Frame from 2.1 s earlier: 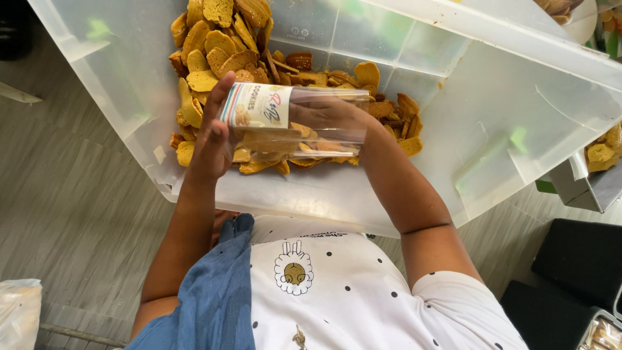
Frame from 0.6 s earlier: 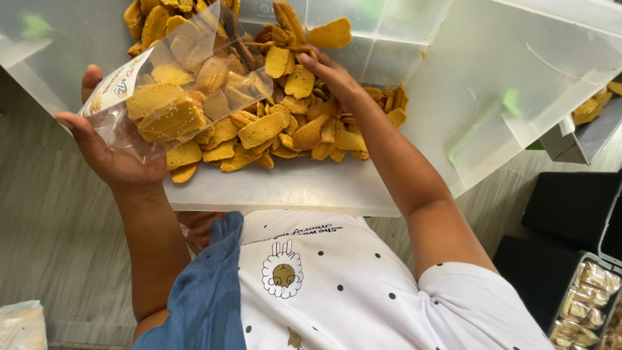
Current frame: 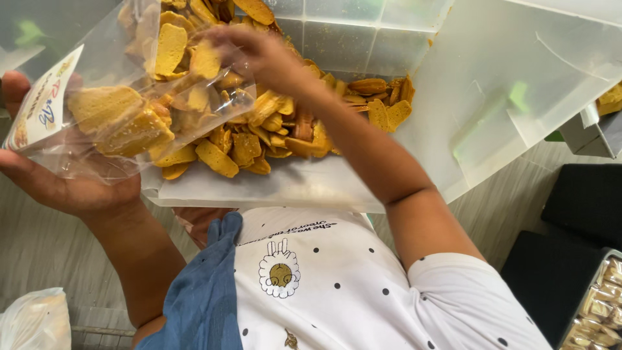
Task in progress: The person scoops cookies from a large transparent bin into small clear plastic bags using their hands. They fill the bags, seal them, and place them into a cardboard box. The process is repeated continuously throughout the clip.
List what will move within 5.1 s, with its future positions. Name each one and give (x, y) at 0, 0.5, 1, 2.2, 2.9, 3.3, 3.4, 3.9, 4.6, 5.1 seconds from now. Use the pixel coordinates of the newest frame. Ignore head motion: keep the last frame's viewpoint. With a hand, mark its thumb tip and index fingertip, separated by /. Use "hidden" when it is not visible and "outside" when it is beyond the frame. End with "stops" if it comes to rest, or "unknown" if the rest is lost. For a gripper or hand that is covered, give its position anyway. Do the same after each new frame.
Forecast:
clear plastic cookie bag with label: (126, 102) (121, 99) (106, 107) (44, 117) (62, 110) (70, 111) (73, 112) (77, 112) (83, 111) (84, 113)
handful of yellow cookies: (209, 56) (306, 67) (286, 46) (245, 4) (238, 24) (233, 26) (234, 16) (229, 48) (215, 62) (265, 58)
left hand: outside/(40, 98) outside/(33, 97) outside/(13, 99) outside outside outside outside outside stops
right hand: (225, 59)/(215, 37) (315, 68)/(312, 55) (272, 62)/(266, 53) (255, 13)/outside (233, 45)/(244, 6) (240, 38)/(244, 16) (242, 28)/(246, 18) (226, 59)/(244, 44) (216, 86)/(220, 60) (263, 62)/(261, 44)

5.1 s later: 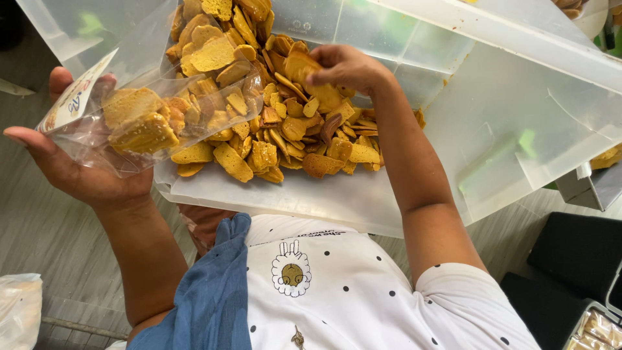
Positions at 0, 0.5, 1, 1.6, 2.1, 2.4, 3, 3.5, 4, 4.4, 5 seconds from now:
clear plastic cookie bag with label: (148, 101) (158, 100) (184, 99) (199, 96) (232, 107) (249, 115) (242, 115) (254, 110) (240, 110) (144, 88) hidden
handful of yellow cookies: (309, 74) (292, 92) (324, 45) (308, 74) (275, 116) (256, 129) (228, 133) hidden hidden hidden hidden
left hand: (20, 141)/(72, 96) (28, 133)/(81, 93) (69, 126)/(104, 81) (101, 144)/(108, 81) (126, 132)/(147, 75) (164, 128)/(183, 76) (148, 110)/(186, 74) (158, 133)/(179, 68) (109, 115)/(159, 73) outside/(42, 74) unknown
right hand: (308, 77)/(307, 60) (287, 100)/(291, 82) (326, 69)/(324, 18) (307, 77)/(299, 59) (290, 113)/(273, 83) (278, 119)/(262, 84) (279, 129)/(263, 94) (288, 140)/(271, 88) (286, 111)/(272, 95) (238, 74)/(216, 36) (313, 73)/(311, 52)

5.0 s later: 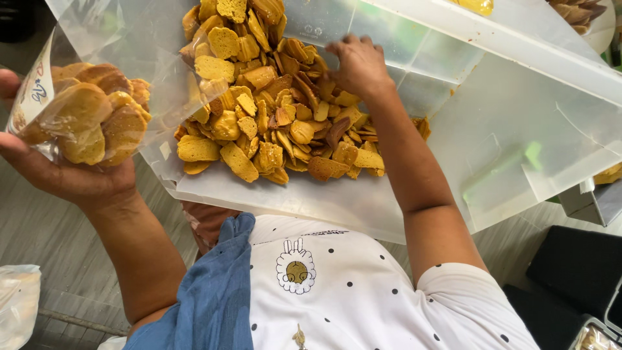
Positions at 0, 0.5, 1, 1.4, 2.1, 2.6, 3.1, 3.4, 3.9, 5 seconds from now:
handful of golden cookies: hidden (323, 30) (358, 83) (285, 83) (326, 38) (287, 56) (299, 47) (328, 30) (302, 87) (327, 65)
right hand: (322, 75)/(321, 54) (332, 45)/(333, 43) (354, 75)/(353, 60) (286, 90)/(283, 77) (341, 40)/(338, 26) (291, 72)/(300, 48) (309, 58)/(303, 34) (337, 40)/(340, 24) (309, 97)/(298, 80) (329, 77)/(333, 53)

